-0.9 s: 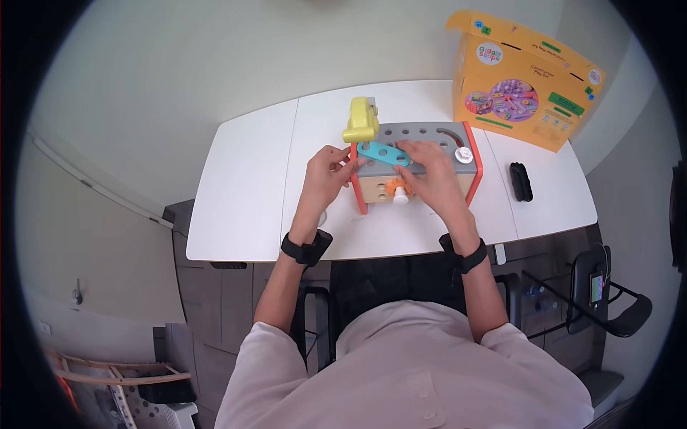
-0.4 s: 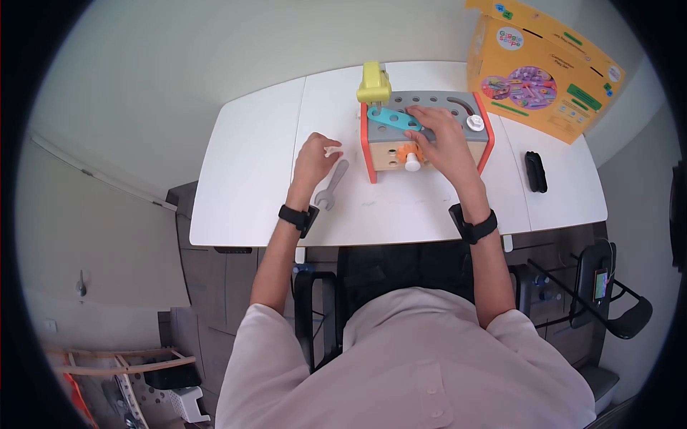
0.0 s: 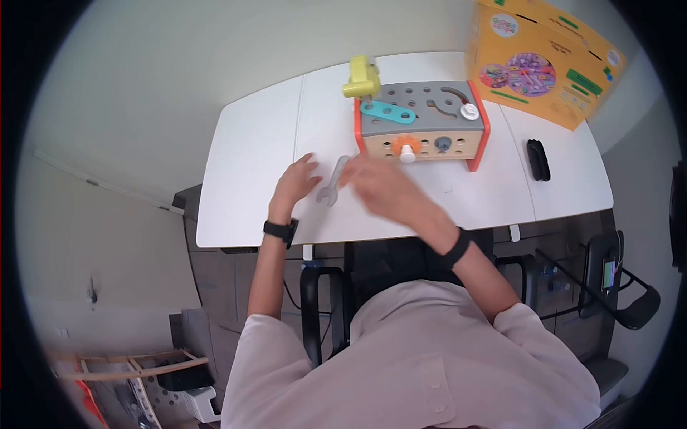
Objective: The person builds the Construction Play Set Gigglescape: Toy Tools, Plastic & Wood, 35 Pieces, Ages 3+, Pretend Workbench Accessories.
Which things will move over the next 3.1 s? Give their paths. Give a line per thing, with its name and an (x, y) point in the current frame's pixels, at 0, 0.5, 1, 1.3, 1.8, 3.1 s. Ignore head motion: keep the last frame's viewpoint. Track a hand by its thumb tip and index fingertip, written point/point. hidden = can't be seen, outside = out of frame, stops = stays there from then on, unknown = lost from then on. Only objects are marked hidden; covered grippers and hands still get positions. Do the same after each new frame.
gray toy wrench: (334, 180) (336, 185) (390, 201) (415, 188) hidden (423, 166)
left hand: (318, 178)/(316, 163) (309, 204)/(306, 188) (348, 226)/(347, 201) (391, 231)/(399, 199) (404, 200)/(402, 161) (428, 214)/(431, 170)
right hand: (356, 190)/(343, 182) (346, 232)/(340, 218) (409, 235)/(408, 222) (441, 216)/(438, 210) (440, 178)/(441, 163) (541, 166)/(549, 157)

